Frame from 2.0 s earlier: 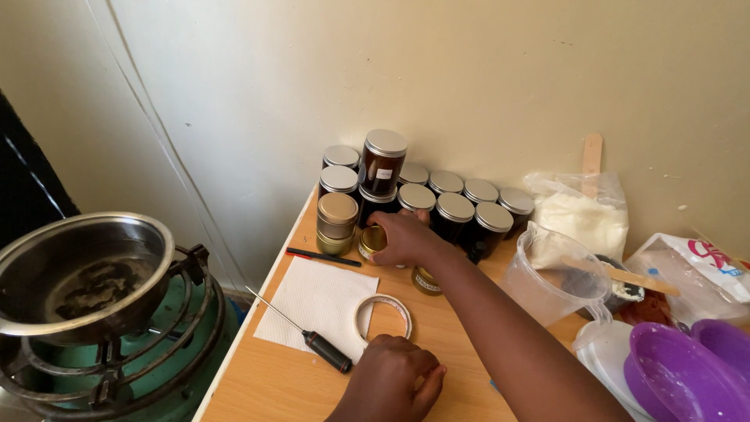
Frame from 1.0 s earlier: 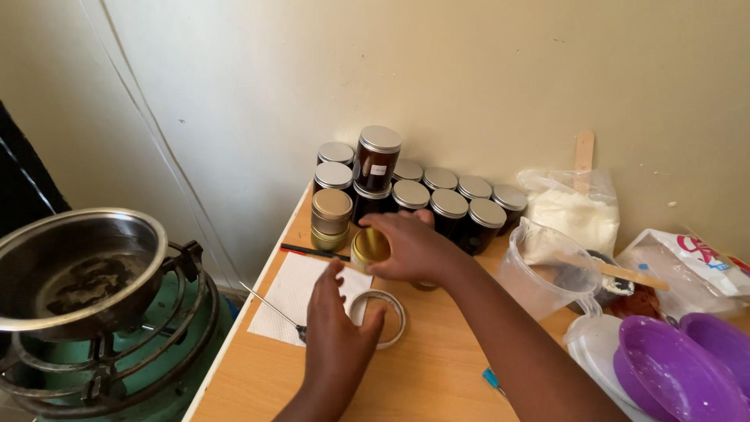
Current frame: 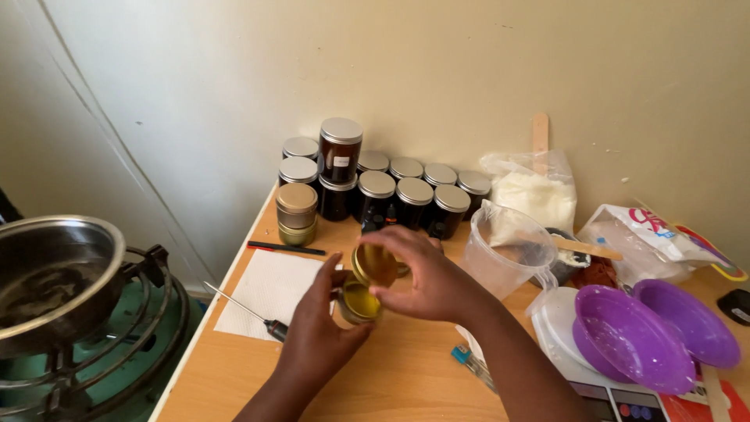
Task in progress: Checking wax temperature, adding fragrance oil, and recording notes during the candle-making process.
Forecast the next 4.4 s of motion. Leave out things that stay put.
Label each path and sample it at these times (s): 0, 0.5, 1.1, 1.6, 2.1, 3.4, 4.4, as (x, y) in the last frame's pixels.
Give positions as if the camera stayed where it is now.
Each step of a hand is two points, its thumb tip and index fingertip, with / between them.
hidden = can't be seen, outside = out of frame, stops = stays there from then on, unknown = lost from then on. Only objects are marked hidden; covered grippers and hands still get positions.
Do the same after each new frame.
open gold candle tin: (359, 304) (347, 285) (318, 277) (289, 277) stops
gold tin lid: (375, 264) (374, 290) hidden hidden hidden hidden hidden
white tape roll: (344, 304) (344, 304) (344, 304) (343, 306) (348, 289) (333, 244) (337, 248)
crumpled white tissue: (469, 341) (469, 341) (469, 341) (469, 341) (469, 341) (469, 341) (492, 338)
left hand: (371, 319)/(339, 250) (364, 311)/(323, 250) (340, 301)/(299, 244) (305, 297)/(264, 243) (305, 292)/(277, 241) (335, 321)/(327, 330) (383, 316)/(374, 323)
right hand: (371, 290)/(358, 242) (385, 279)/(359, 270) (372, 284)/(356, 279) (353, 336)/(347, 327) (364, 312)/(360, 307) (342, 273)/(335, 260) (494, 364)/(483, 342)

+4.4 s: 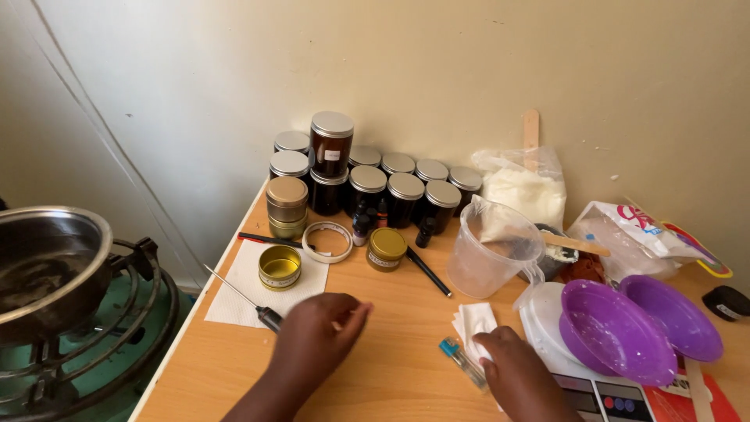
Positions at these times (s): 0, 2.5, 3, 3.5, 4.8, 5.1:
crumpled white tissue: (480, 334) (373, 322) (351, 323) (324, 322) stops
blue lighter: (462, 362) (336, 364) (313, 360) (290, 355) stops
red exercise book: (686, 401) hidden hidden (446, 377) (392, 381) (390, 379)
left hand: (371, 310)/(362, 318) (440, 390)/(435, 358) (376, 375)/(379, 336) (389, 364)/(390, 347) (316, 413)/(299, 380) outside/(268, 373)

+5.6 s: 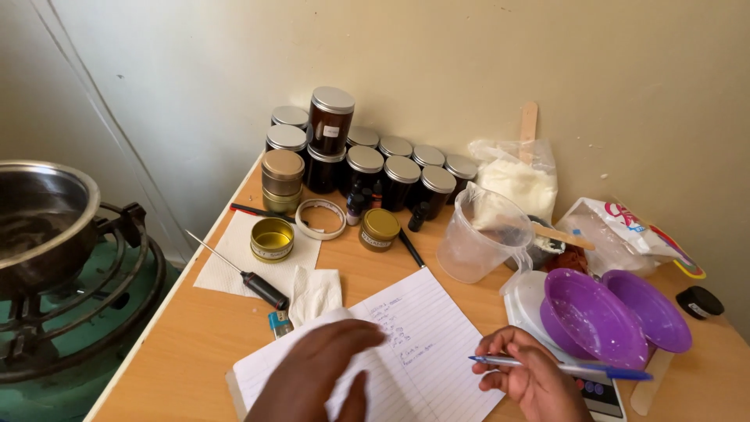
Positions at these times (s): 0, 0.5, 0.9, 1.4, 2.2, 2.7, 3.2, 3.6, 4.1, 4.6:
red exercise book: (375, 358) (350, 337) stops
blue ballpoint pen: (560, 368) (495, 306) (468, 290) (466, 295) (469, 295) (467, 293) (467, 292) (473, 303) (488, 306) (466, 278)
left hand: (360, 374)/(384, 338) (435, 393)/(426, 369) (420, 371)/(414, 366) (419, 385)/(407, 351) (408, 380)/(415, 353) (392, 371)/(391, 371) (393, 398)/(403, 373) (418, 358)/(406, 319) (345, 292)/(366, 279) (390, 365)/(389, 368)
right hand: (512, 343)/(496, 352) (436, 306)/(445, 304) (411, 290)/(425, 295) (407, 293)/(426, 303) (411, 291)/(430, 301) (411, 290)/(430, 300) (412, 289)/(432, 299) (444, 305)/(414, 348) (467, 284)/(415, 318) (414, 285)/(410, 293)

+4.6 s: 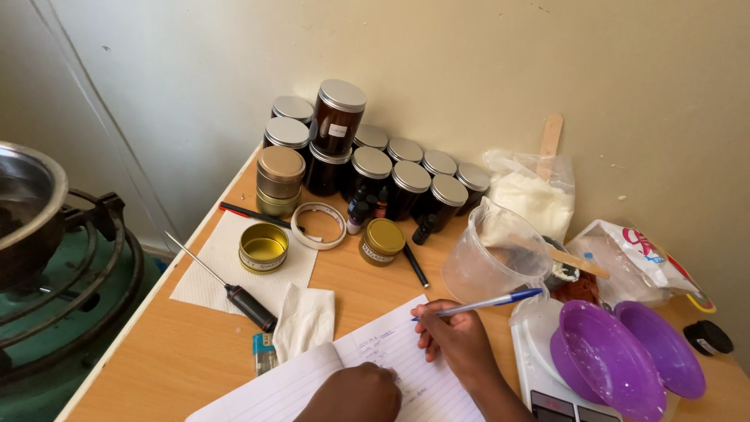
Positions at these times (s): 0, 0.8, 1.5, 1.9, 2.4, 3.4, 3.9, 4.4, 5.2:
blue ballpoint pen: (477, 305) (469, 309) (466, 312) (467, 311) (469, 310) (474, 306) (480, 314) (470, 318) (470, 317)
left hand: (387, 393)/(385, 395) (387, 405)/(401, 359) stops
right hand: (419, 308)/(413, 316) (407, 307)/(422, 326) (407, 311)/(421, 327) (407, 311)/(421, 326) (409, 309)/(422, 325) (415, 302)/(427, 320) (416, 308)/(428, 326) (408, 317)/(423, 333) (409, 316)/(422, 332)

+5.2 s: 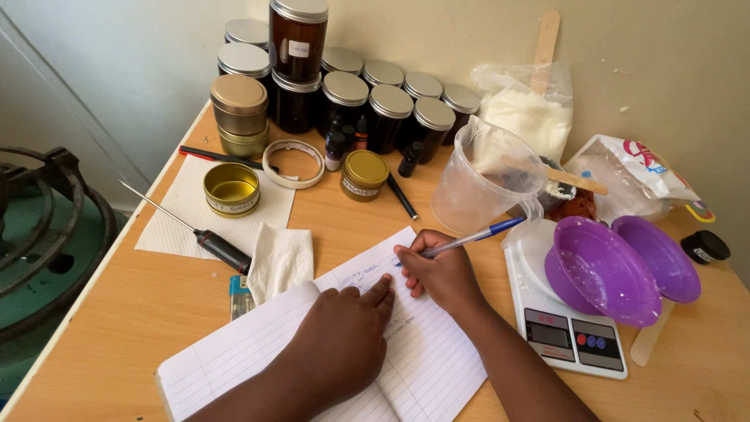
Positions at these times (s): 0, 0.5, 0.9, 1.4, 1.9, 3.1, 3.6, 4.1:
left hand: (379, 337)/(393, 287) (379, 337)/(394, 286) (377, 337)/(394, 287) (379, 338)/(394, 286) (378, 337)/(394, 287) (377, 336)/(393, 287) (379, 334)/(390, 297) (366, 326)/(387, 288)
right hand: (397, 248)/(411, 262) (399, 244)/(414, 259) (401, 246)/(413, 259) (403, 244)/(415, 258) (404, 243)/(416, 258) (410, 236)/(419, 252) (397, 244)/(408, 263) (402, 243)/(410, 258)

